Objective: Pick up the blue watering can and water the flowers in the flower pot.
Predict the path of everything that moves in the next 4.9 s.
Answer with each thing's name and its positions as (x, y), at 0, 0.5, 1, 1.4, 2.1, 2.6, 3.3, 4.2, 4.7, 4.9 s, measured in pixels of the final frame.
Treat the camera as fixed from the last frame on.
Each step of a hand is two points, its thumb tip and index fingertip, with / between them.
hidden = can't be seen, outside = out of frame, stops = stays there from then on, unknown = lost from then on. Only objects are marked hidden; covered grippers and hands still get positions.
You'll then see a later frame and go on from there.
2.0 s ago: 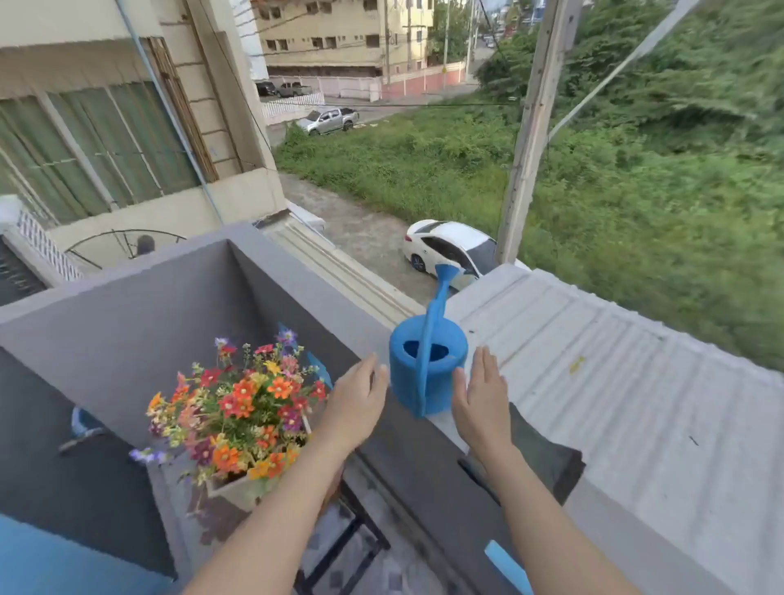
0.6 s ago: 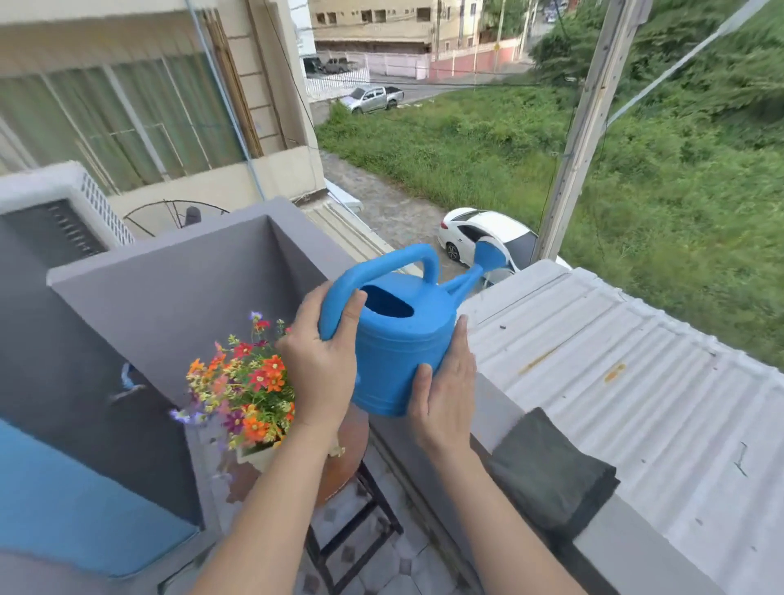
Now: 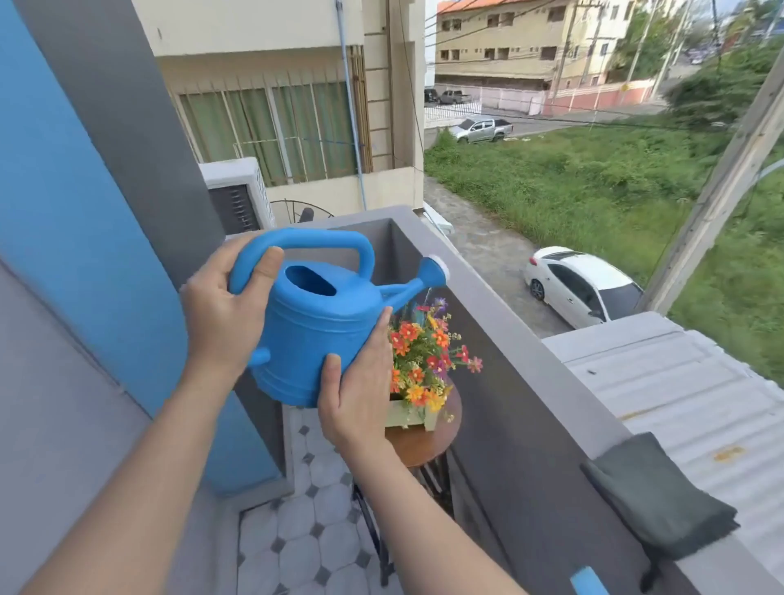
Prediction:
blue watering can: (316, 329) (221, 366) (191, 367) (208, 369) (206, 385) (200, 376) (173, 381) (182, 361) (188, 327) (178, 336)
left hand: (270, 245)/(269, 234) (201, 252)/(205, 249) (198, 230)/(202, 233) (218, 228)/(223, 231) (229, 246)/(232, 255) (219, 237)/(226, 244) (219, 242)/(221, 253) (227, 220)/(229, 227) (210, 192)/(209, 199) (222, 200)/(219, 207)
right hand: (333, 346)/(385, 307) (235, 391)/(308, 337) (212, 399)/(290, 336) (229, 399)/(310, 336) (230, 418)/(305, 351) (229, 402)/(288, 338) (193, 414)/(279, 351) (197, 386)/(296, 339) (212, 347)/(287, 297) (198, 360)/(282, 309)

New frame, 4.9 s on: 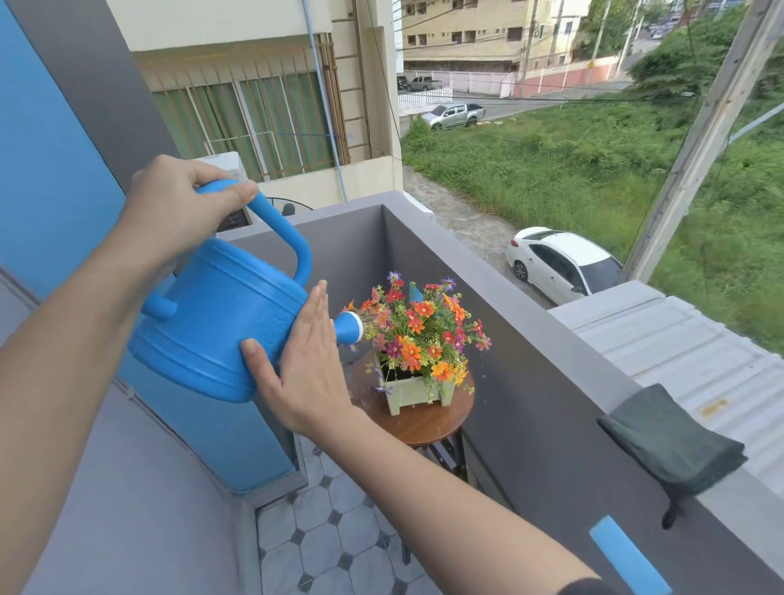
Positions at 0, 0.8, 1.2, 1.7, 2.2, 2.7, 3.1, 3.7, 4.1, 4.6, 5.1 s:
blue watering can: (220, 317) (225, 317) (247, 296) (228, 326) (270, 288) (254, 309) (276, 305) (264, 342) (271, 343) (258, 385) (249, 513)
left hand: (255, 175)/(249, 184) (247, 174)/(245, 190) (239, 156)/(241, 169) (255, 185)/(254, 200) (269, 136)/(268, 148) (287, 165)/(284, 177) (288, 160)/(290, 173) (250, 204)/(257, 213) (195, 257)/(205, 258) (173, 357)/(184, 360) (210, 526)/(218, 550)
right hand: (245, 337)/(315, 286) (247, 335)/(313, 279) (265, 306)/(319, 253) (255, 342)/(318, 285) (290, 295)/(353, 241) (277, 322)/(349, 270) (297, 313)/(364, 259) (270, 349)/(342, 287) (266, 346)/(325, 294) (256, 403)/(290, 348) (259, 517)/(272, 472)

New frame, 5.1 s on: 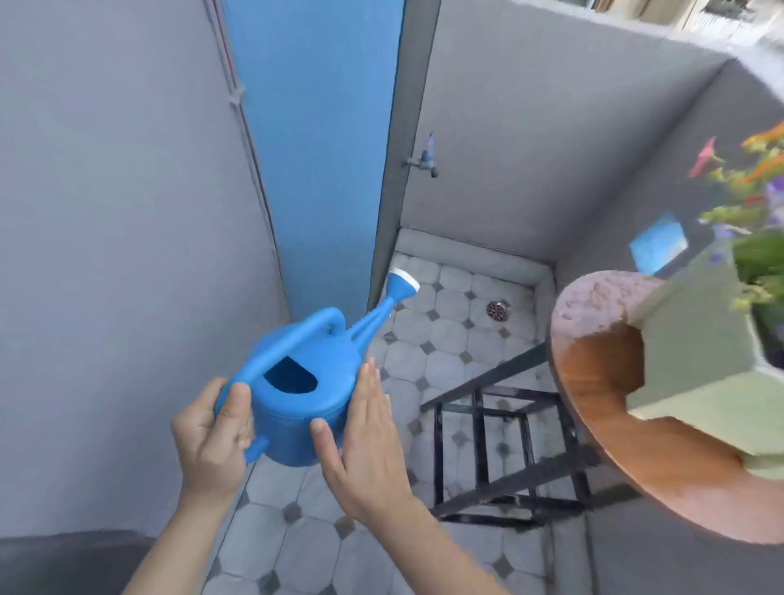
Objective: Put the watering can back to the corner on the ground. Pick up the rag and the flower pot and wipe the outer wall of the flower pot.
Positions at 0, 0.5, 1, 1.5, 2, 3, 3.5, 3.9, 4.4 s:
blue watering can: (304, 386) (324, 427) (328, 428) (337, 427) stops
dark gray rag: outside outside outside outside outside outside hidden hidden (604, 409)
left hand: (240, 382)/(234, 426) (309, 435)/(304, 455) (317, 453)/(317, 465) (288, 431)/(287, 412) (461, 218)/(427, 171) unknown
right hand: (318, 417)/(367, 356) (334, 442)/(355, 406) (337, 446)/(357, 417) (328, 431)/(348, 395) (560, 225)/(572, 175) unknown

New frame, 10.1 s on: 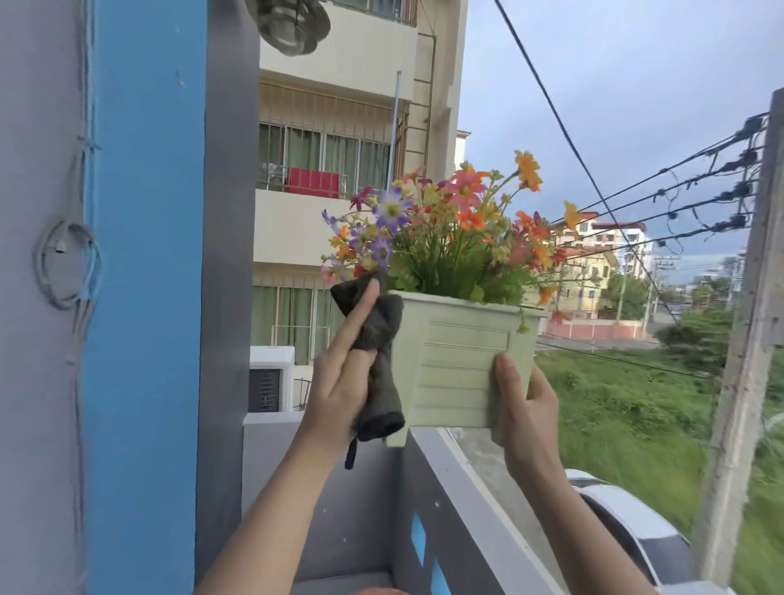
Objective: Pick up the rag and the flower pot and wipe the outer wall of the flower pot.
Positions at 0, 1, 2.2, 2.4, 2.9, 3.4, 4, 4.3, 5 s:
dark gray rag: (376, 362) (366, 358) (337, 392) (322, 390) (317, 396) (363, 379) (374, 441) (345, 397) (396, 409)
pale green flower pot with colorful flowers: (456, 307) (451, 309) (443, 316) (421, 299) (400, 325) (436, 313) (466, 296) (474, 310) (469, 325)
left hand: (372, 346)/(373, 283) (381, 353)/(397, 343) (373, 375)/(364, 366) (351, 365)/(336, 389) (346, 381)/(334, 404) (391, 386)/(375, 341) (348, 449)/(394, 415) (342, 360)/(339, 328) (380, 372)/(390, 338)
right hand: (501, 359)/(481, 359) (506, 357)/(485, 358) (516, 355)/(475, 353) (503, 336)/(462, 371) (481, 371)/(430, 370) (455, 368)/(460, 345) (497, 360)/(490, 335) (504, 370)/(498, 345) (505, 392)/(471, 382)

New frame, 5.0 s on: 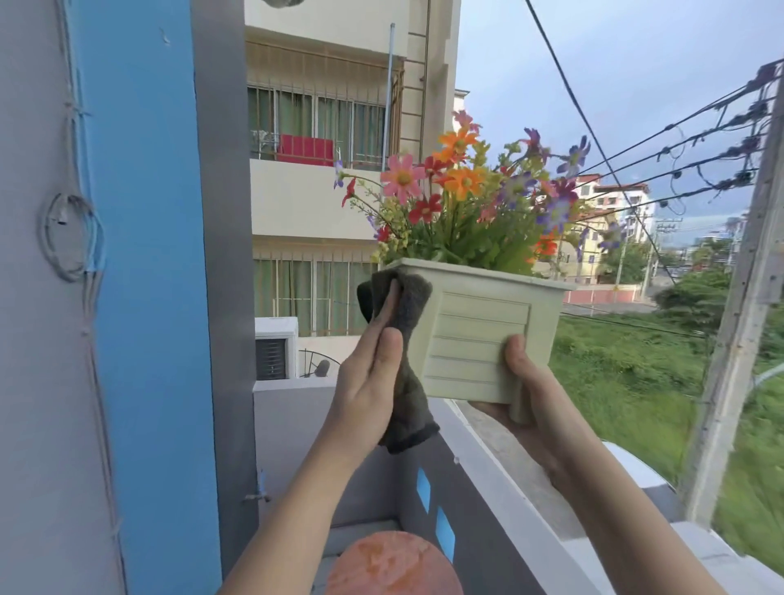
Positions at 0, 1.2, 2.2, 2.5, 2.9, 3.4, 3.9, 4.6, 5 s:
dark gray rag: (404, 358) (395, 323) (364, 378) (344, 379) (331, 368) (354, 354) (398, 365) (382, 359) (385, 376)
pale green flower pot with colorful flowers: (472, 280) (476, 314) (457, 306) (432, 283) (399, 276) (417, 275) (454, 254) (469, 242) (467, 263)
left hand: (388, 324)/(396, 293) (398, 328)/(399, 293) (397, 348)/(387, 333) (366, 347)/(358, 350) (348, 334)/(339, 338) (379, 325)/(347, 315) (436, 383)/(436, 346) (376, 351)/(378, 302) (379, 345)/(404, 347)
right hand: (506, 340)/(474, 335) (517, 381)/(476, 372) (552, 388)/(495, 371) (525, 368)/(474, 351) (484, 352)/(508, 327) (459, 336)/(469, 307) (497, 327)/(489, 299) (522, 321)/(491, 305) (520, 341)/(483, 325)

